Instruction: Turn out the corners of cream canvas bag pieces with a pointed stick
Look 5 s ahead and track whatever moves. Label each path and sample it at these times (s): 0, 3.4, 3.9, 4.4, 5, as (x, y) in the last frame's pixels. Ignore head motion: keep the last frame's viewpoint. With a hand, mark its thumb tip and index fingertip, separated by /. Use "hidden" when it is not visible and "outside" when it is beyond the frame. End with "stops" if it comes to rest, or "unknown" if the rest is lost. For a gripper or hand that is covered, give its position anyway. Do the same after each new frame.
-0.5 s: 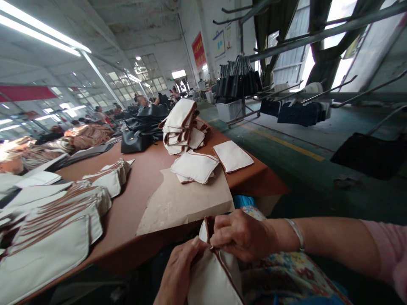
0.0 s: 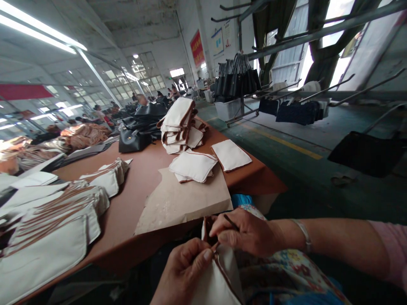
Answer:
pointed metal stick with red handle: (233, 225) hidden hidden (217, 228) (194, 217)
cream canvas bag piece with brown trim: (218, 275) (170, 112) stops
cream canvas bag piece with brown trim: (193, 165) (183, 189) (181, 227) (202, 284) (189, 267)
right hand: (221, 242)/(218, 246) (200, 193)/(206, 191) (182, 227)/(183, 228) (195, 251)/(188, 249) (193, 227)/(190, 221)

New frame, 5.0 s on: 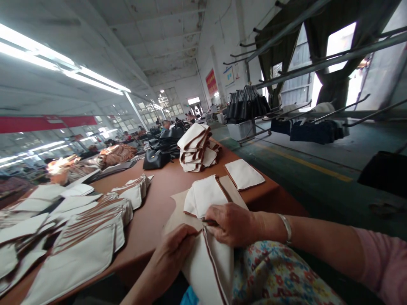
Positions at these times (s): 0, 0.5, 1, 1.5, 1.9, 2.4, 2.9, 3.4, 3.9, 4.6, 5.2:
pointed metal stick with red handle: (213, 224) (218, 238) (233, 235) (236, 234) (235, 236) (233, 241) (237, 245) (234, 246) (235, 248) stops
cream canvas bag piece with brown trim: (210, 264) (220, 279) (226, 274) (228, 278) (230, 284) (234, 289) (232, 286) (236, 293) (234, 292) (238, 297) (230, 293)
left hand: (198, 238)/(201, 243) (210, 248)/(212, 260) (209, 250)/(214, 262) (207, 252)/(210, 256) (211, 264)/(214, 258) (212, 263)/(217, 264) (210, 270)/(214, 264) (211, 268)/(217, 273) (211, 263)/(212, 274) (216, 267)/(221, 275) (214, 257)/(214, 269)
right hand: (212, 232)/(210, 227) (219, 247)/(217, 245) (222, 241)/(219, 244) (221, 255)/(222, 252) (219, 256)/(218, 252) (221, 267)/(220, 262) (222, 257)/(219, 256) (223, 267)/(219, 264) (227, 273)/(226, 270) (227, 278)/(230, 273) (225, 269)/(223, 267)

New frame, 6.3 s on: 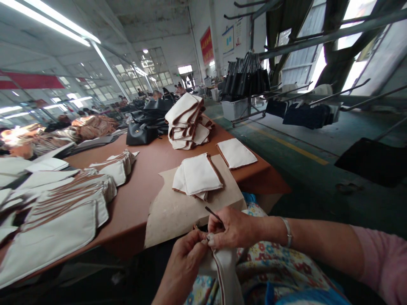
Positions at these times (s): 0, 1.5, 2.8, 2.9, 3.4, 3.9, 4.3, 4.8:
pointed metal stick with red handle: (221, 222) (219, 233) (224, 206) (223, 208) (215, 228) (224, 236) (220, 206) (224, 217)
cream canvas bag piece with brown trim: (221, 273) (224, 267) (221, 253) (221, 255) (219, 257) stops
left hand: (210, 241)/(211, 250) (215, 237)/(214, 246) (212, 229)/(211, 243) (212, 228)/(209, 242) (213, 232)/(212, 240) (212, 231)/(211, 240) (215, 239)/(213, 250) (214, 234)/(213, 245)
right hand: (213, 245)/(214, 241) (233, 242)/(235, 241) (215, 220)/(217, 222) (216, 228)/(216, 222) (220, 228)/(218, 225) (223, 235)/(223, 235) (227, 212)/(226, 214) (224, 228)/(221, 229)

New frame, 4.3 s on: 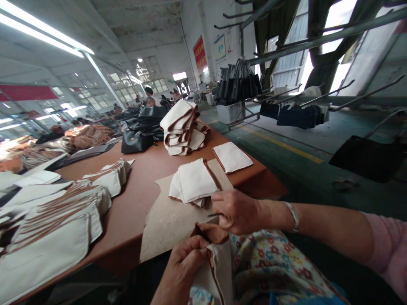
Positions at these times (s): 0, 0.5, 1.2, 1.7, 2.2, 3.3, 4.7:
pointed metal stick with red handle: (216, 214) (221, 226) (224, 249) (224, 244) (223, 248) (223, 224) (231, 223)
cream canvas bag piece with brown trim: (216, 269) (216, 273) (220, 275) (224, 275) (226, 276) (224, 275) (220, 268)
left hand: (212, 251)/(210, 263) (211, 246)/(211, 257) (216, 251)/(210, 256) (218, 252)/(216, 256) (221, 256)/(217, 256) (216, 244)/(221, 252) (208, 228)/(218, 249)
right hand: (224, 220)/(223, 223) (221, 238)/(218, 240) (231, 247)/(250, 269) (244, 259)/(246, 262) (238, 260)/(229, 260) (221, 251)/(219, 241) (222, 240)/(219, 244)

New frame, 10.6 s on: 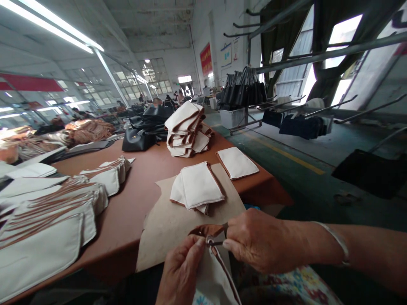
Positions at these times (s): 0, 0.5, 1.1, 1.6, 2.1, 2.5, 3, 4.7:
pointed metal stick with red handle: (220, 243) (228, 239) (234, 244) (230, 211) (245, 243) (245, 242) (243, 244) (287, 270)
cream canvas bag piece with brown trim: (214, 273) (223, 276) (238, 280) (243, 276) (249, 278) (255, 282) (250, 282) (263, 281)
left hand: (205, 240)/(208, 256) (213, 242)/(215, 258) (230, 248)/(221, 260) (242, 253)/(238, 261) (240, 247)/(240, 256) (247, 250)/(242, 254) (240, 254)/(236, 263) (254, 255)/(250, 258)
right hand: (232, 250)/(240, 253) (239, 246)/(247, 247) (243, 250)/(250, 251) (238, 220)/(242, 223) (257, 248)/(263, 248) (259, 250)/(261, 251) (250, 254)/(265, 271) (255, 248)/(271, 276)

